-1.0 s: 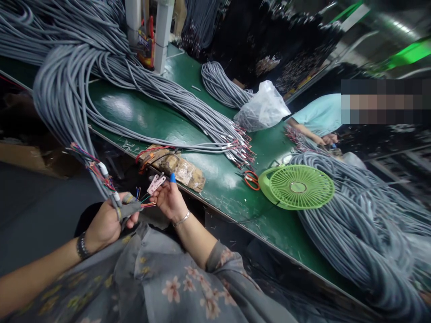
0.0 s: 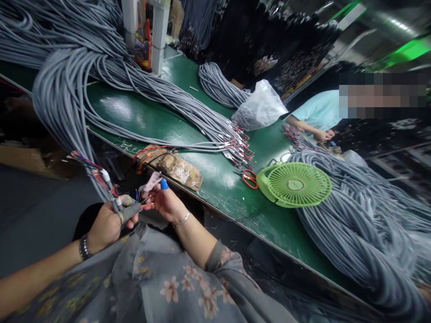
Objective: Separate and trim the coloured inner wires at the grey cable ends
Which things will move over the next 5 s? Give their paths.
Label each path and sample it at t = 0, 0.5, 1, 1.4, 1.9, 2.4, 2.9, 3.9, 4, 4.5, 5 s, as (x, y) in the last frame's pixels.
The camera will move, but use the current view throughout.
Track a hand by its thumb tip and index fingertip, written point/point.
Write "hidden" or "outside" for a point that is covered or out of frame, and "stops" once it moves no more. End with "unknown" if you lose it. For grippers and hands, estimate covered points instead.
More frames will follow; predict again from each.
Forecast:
bunch of grey cables with coloured wire ends: (113, 198) (126, 204) (123, 202) (109, 196) (115, 192) (122, 192) (114, 197) (112, 199) (115, 199) (117, 196) (122, 201)
left hand: (143, 206)/(135, 215) (143, 217)/(138, 223) (146, 214)/(140, 221) (139, 205)/(132, 208) (147, 204)/(140, 210) (150, 202)/(141, 210) (146, 208)/(138, 216) (141, 207)/(136, 214) (142, 210)/(137, 218) (144, 205)/(137, 213) (141, 220)/(136, 226)
right hand: (153, 173)/(145, 191) (135, 206)/(140, 204) (134, 204)/(143, 204) (138, 194)/(145, 199) (157, 175)/(154, 188) (157, 163)/(148, 177) (156, 168)/(149, 183) (150, 177)/(145, 193) (142, 193)/(144, 198) (144, 198)/(147, 197) (131, 208)/(140, 204)

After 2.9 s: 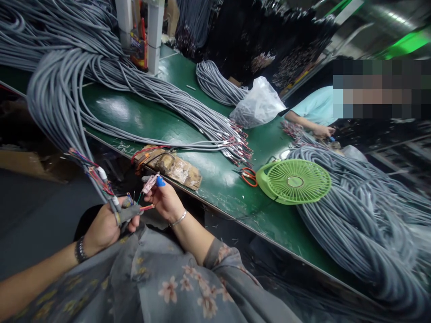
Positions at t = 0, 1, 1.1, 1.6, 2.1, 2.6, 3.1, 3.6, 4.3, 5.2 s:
bunch of grey cables with coloured wire ends: (112, 199) (110, 201) (113, 202) (115, 198) (120, 203) (108, 203) (108, 203) (103, 198) (121, 193) (116, 196)
left hand: (145, 209)/(137, 218) (140, 209)/(135, 216) (141, 211)/(136, 220) (143, 207)/(136, 214) (140, 222)/(136, 228) (137, 209)/(131, 216) (136, 209)/(131, 212) (135, 203)/(129, 210) (150, 205)/(142, 209) (147, 205)/(139, 210)
right hand: (154, 169)/(147, 184) (149, 178)/(144, 194) (141, 194)/(143, 200) (143, 199)/(146, 199) (130, 210)/(139, 206) (132, 198)/(139, 202) (130, 199)/(140, 201) (156, 177)/(150, 192) (151, 167)/(145, 180) (155, 168)/(144, 180)

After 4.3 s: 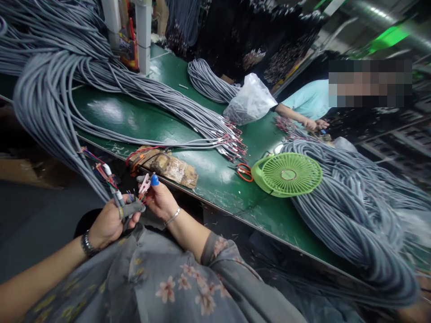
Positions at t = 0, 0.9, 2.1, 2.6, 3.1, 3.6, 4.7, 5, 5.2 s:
bunch of grey cables with coloured wire ends: (116, 196) (112, 199) (110, 202) (105, 207) (107, 203) (108, 204) (105, 204) (101, 200) (100, 200)
left hand: (146, 206)/(139, 211) (143, 206)/(136, 211) (141, 208)/(136, 209) (140, 209)/(134, 213) (138, 206)/(134, 207) (139, 206)/(134, 207) (135, 207)/(129, 209) (132, 203)/(126, 206) (130, 203)/(125, 205)
right hand: (147, 168)/(141, 182) (150, 169)/(140, 181) (147, 170)/(140, 180) (153, 168)/(142, 181) (152, 173)/(145, 186) (151, 169)/(140, 183) (129, 203)/(139, 202) (130, 205)/(139, 202) (138, 192)/(142, 200)

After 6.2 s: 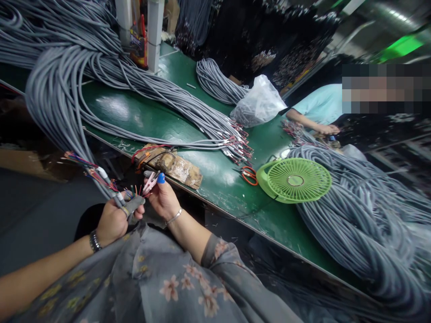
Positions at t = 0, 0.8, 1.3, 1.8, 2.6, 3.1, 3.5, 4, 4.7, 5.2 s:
bunch of grey cables with coloured wire ends: (115, 196) (107, 197) (113, 197) (113, 198) (118, 206) (106, 211) (77, 206) (104, 203) (112, 202) (118, 205)
left hand: (146, 200)/(139, 202) (138, 199)/(132, 200) (142, 198)/(136, 202) (143, 201)/(136, 204) (136, 212)/(131, 211) (129, 217)/(127, 224) (106, 206)/(90, 230) (136, 208)/(139, 199) (139, 206)/(132, 213) (139, 217)/(135, 223)
right hand: (155, 168)/(147, 178) (156, 176)/(146, 188) (153, 171)/(147, 178) (158, 168)/(149, 180) (127, 210)/(132, 208) (131, 212)/(131, 215) (130, 211)/(139, 205) (129, 214)/(139, 210) (133, 199)/(145, 202) (122, 205)/(133, 204)

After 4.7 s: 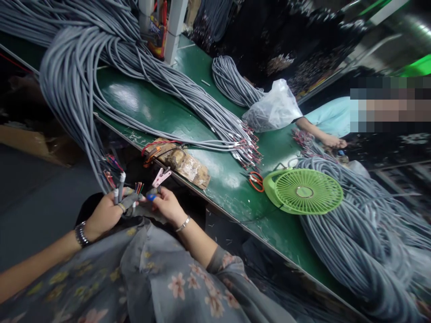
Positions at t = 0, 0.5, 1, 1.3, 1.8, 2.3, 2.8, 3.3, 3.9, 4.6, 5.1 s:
bunch of grey cables with coloured wire ends: (119, 192) (125, 196) (122, 191) (117, 189) (111, 187) (112, 185) (131, 182) (134, 181) (126, 186) (128, 182) (124, 186)
left hand: (146, 199)/(137, 205) (145, 210)/(140, 215) (148, 201)/(140, 209) (146, 198)/(139, 202) (143, 195)/(135, 201) (144, 196)/(133, 204) (153, 196)/(142, 203) (157, 197)/(143, 202) (153, 205)/(138, 212) (156, 196)/(143, 204) (154, 201)/(142, 209)
right hand: (139, 192)/(150, 195) (131, 197)/(140, 196) (137, 189)/(146, 192) (138, 189)/(147, 191) (138, 196)/(148, 197) (151, 195)/(152, 200) (165, 160)/(150, 175) (163, 162)/(158, 176) (159, 166)/(155, 177) (162, 163)/(156, 174) (166, 160)/(154, 176)

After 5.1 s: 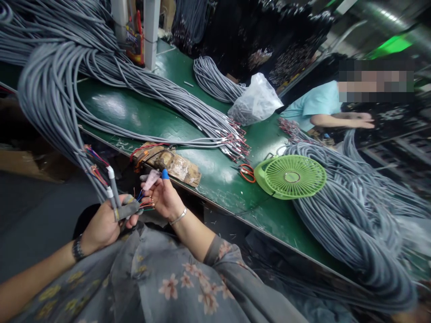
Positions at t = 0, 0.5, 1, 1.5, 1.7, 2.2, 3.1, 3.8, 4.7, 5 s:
bunch of grey cables with coloured wire ends: (113, 195) (116, 195) (116, 195) (120, 200) (127, 202) (118, 198) (116, 198) (115, 193) (114, 198) (115, 199)
left hand: (145, 205)/(134, 215) (144, 201)/(137, 209) (146, 202)/(137, 212) (144, 209)/(138, 218) (145, 216)/(140, 222) (145, 206)/(132, 218) (143, 206)/(135, 214) (147, 202)/(139, 210) (143, 205)/(134, 211) (144, 208)/(136, 215)
right hand: (155, 164)/(145, 181) (153, 165)/(144, 180) (155, 166)/(144, 184) (135, 204)/(144, 200) (131, 208)/(139, 203) (135, 196)/(143, 200) (139, 193)/(145, 198) (154, 171)/(150, 184) (134, 194)/(141, 195) (135, 197)/(143, 200)

